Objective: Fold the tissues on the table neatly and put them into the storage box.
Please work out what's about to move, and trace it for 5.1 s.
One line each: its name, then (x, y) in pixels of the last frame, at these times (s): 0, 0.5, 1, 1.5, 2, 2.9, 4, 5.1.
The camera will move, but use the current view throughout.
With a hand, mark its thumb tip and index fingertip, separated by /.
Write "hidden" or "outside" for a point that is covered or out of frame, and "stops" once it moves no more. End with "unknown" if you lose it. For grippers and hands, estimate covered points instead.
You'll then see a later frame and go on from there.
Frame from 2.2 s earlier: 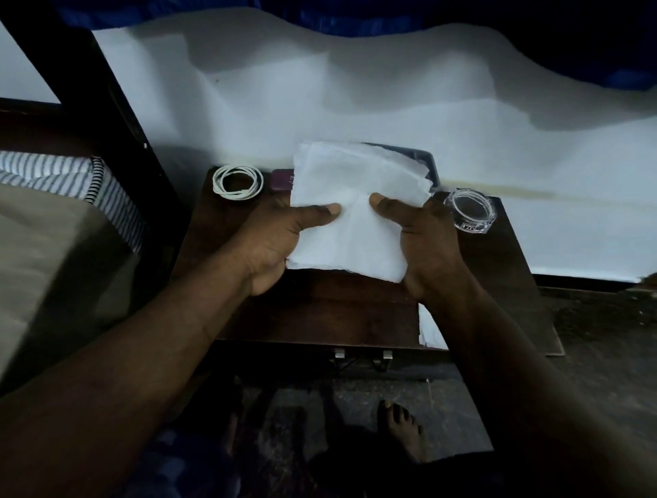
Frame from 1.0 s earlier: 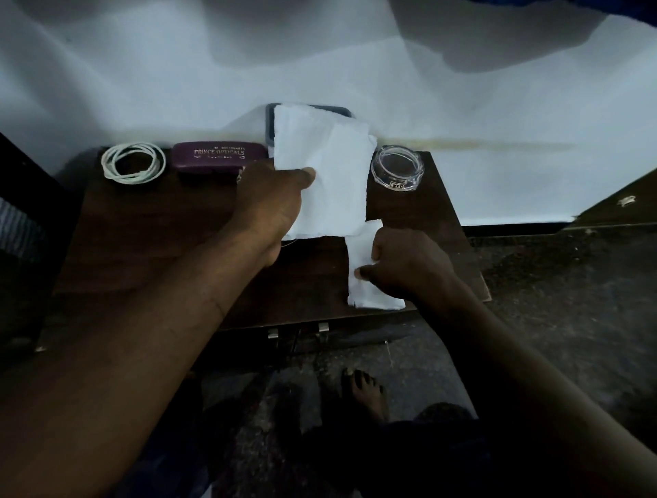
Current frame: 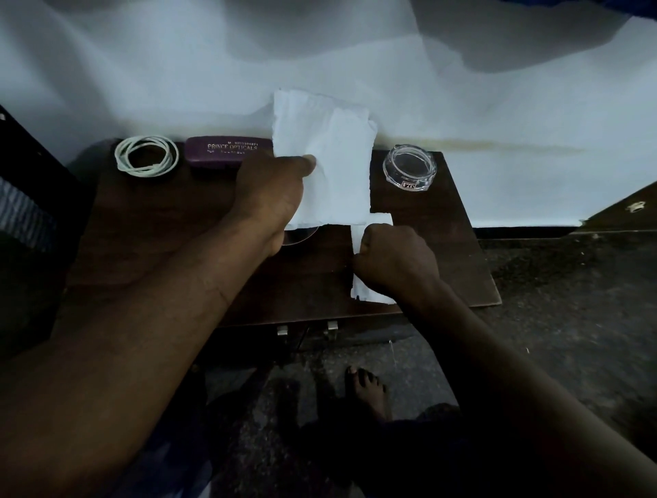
stack of white tissues: (324, 159) (314, 153) (313, 152) (314, 153) (316, 154) (322, 163) (295, 140) (345, 179)
single white tissue: (370, 257) (369, 241) (370, 248) (380, 248) (383, 248) (374, 245) (346, 178) hidden
left hand: (313, 154)/(308, 150) (304, 146)/(299, 144) (302, 145)/(297, 142) (304, 146)/(298, 145) (307, 148)/(300, 146) (311, 156)/(300, 150) (327, 173)/(340, 172) (332, 171)/(330, 172)
right hand: (358, 259)/(367, 254) (391, 212)/(397, 226) (398, 221)/(401, 240) (408, 233)/(413, 212) (404, 233)/(412, 211) (374, 222)/(382, 220) (371, 173)/(369, 165) (368, 175)/(367, 163)

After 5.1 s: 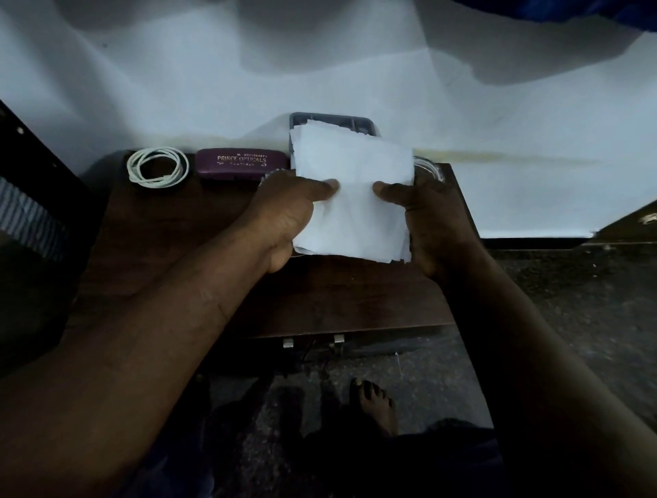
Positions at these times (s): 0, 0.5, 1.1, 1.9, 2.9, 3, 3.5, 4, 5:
stack of white tissues: (353, 192) (352, 192) (337, 187) (181, 205) (234, 162) (246, 159) (311, 157) (350, 163) (343, 154)
left hand: (340, 185)/(338, 185) (345, 172)/(343, 174) (325, 167)/(324, 165) (181, 208)/(170, 189) (209, 149)/(196, 128) (221, 147)/(209, 125) (300, 150)/(312, 152) (334, 140)/(356, 160) (334, 141)/(341, 136)
right hand: (377, 188)/(375, 176) (373, 188)/(369, 181) (348, 187)/(352, 173) (189, 202)/(210, 177) (251, 153)/(251, 138) (263, 151)/(275, 141) (317, 148)/(328, 146) (361, 120)/(375, 156) (350, 146)/(357, 158)

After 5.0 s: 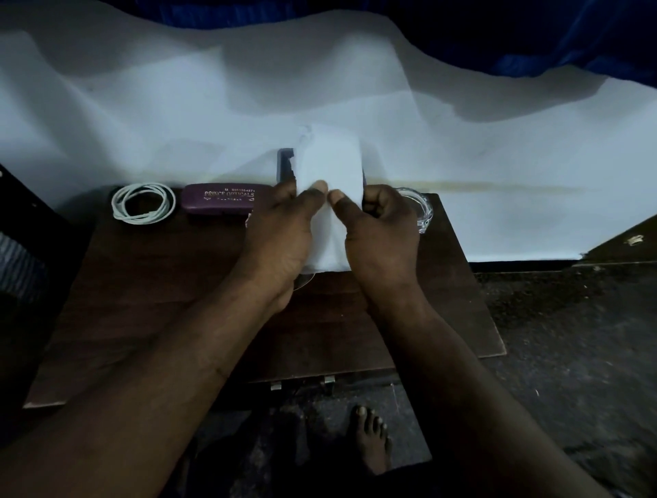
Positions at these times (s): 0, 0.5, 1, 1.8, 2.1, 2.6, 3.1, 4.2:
stack of white tissues: (328, 195) (305, 184) (312, 145) (326, 111) (325, 98) (329, 114) (321, 126) (322, 127)
left hand: (319, 183)/(326, 178) (297, 195)/(309, 170) (295, 178)/(295, 156) (300, 156)/(317, 123) (297, 148)/(312, 110) (304, 157)/(314, 132) (319, 170)/(314, 159) (310, 168)/(317, 135)
right hand: (336, 188)/(342, 199) (316, 203)/(324, 198) (324, 177)/(335, 172) (338, 141)/(342, 137) (338, 132)/(342, 124) (340, 150)/(343, 145) (344, 149)/(342, 148) (341, 144)/(344, 135)

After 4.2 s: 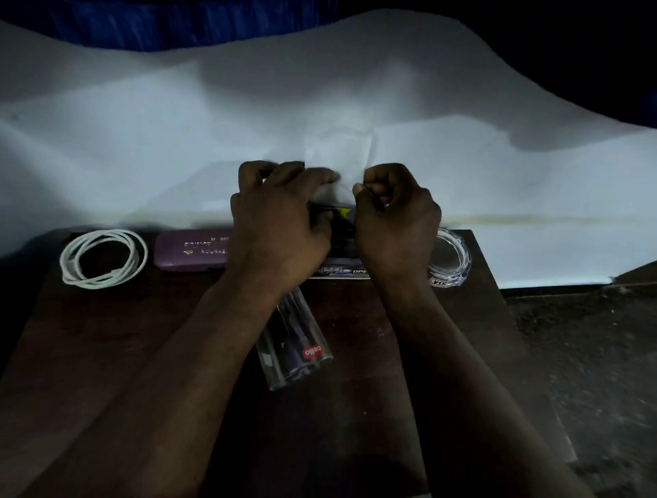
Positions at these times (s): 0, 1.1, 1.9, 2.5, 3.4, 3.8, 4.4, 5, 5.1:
stack of white tissues: (339, 164) (337, 169) (350, 183) stops
clear drinking glass: (292, 339) (292, 339) (292, 339) (292, 339) (290, 328) (278, 338) (312, 382) (459, 324) (471, 310)
round clear glass coaster: (449, 258) (449, 258) (449, 258) (440, 258) (443, 265) (431, 263) (439, 268) (432, 267) (431, 266)
left hand: (322, 217)/(330, 172) (319, 225)/(321, 185) (392, 320)/(393, 267) (423, 306)/(431, 263) (325, 317)/(254, 248) (317, 327)/(227, 254) (378, 389)/(315, 343) (483, 355)/(432, 271) (478, 342)/(447, 261)
right hand: (363, 184)/(366, 173) (365, 186)/(383, 177) (417, 304)/(430, 290) (412, 276)/(471, 242) (480, 247)/(441, 254) (447, 248)/(437, 253) (460, 265)/(455, 275) (451, 334)/(433, 328) (458, 323)/(470, 306)

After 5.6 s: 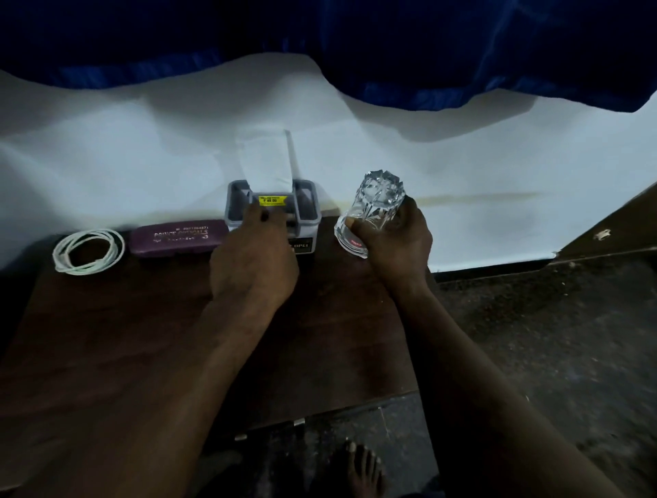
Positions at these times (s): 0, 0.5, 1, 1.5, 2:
left hand: (277, 246)/(277, 213) (262, 234)/(271, 222) (272, 237)/(280, 230) (286, 250)/(291, 237) (283, 244)/(287, 237)
right hand: (349, 218)/(380, 206) (346, 221)/(373, 206) (349, 222)/(378, 206) (356, 252)/(391, 224) (356, 250)/(382, 224)

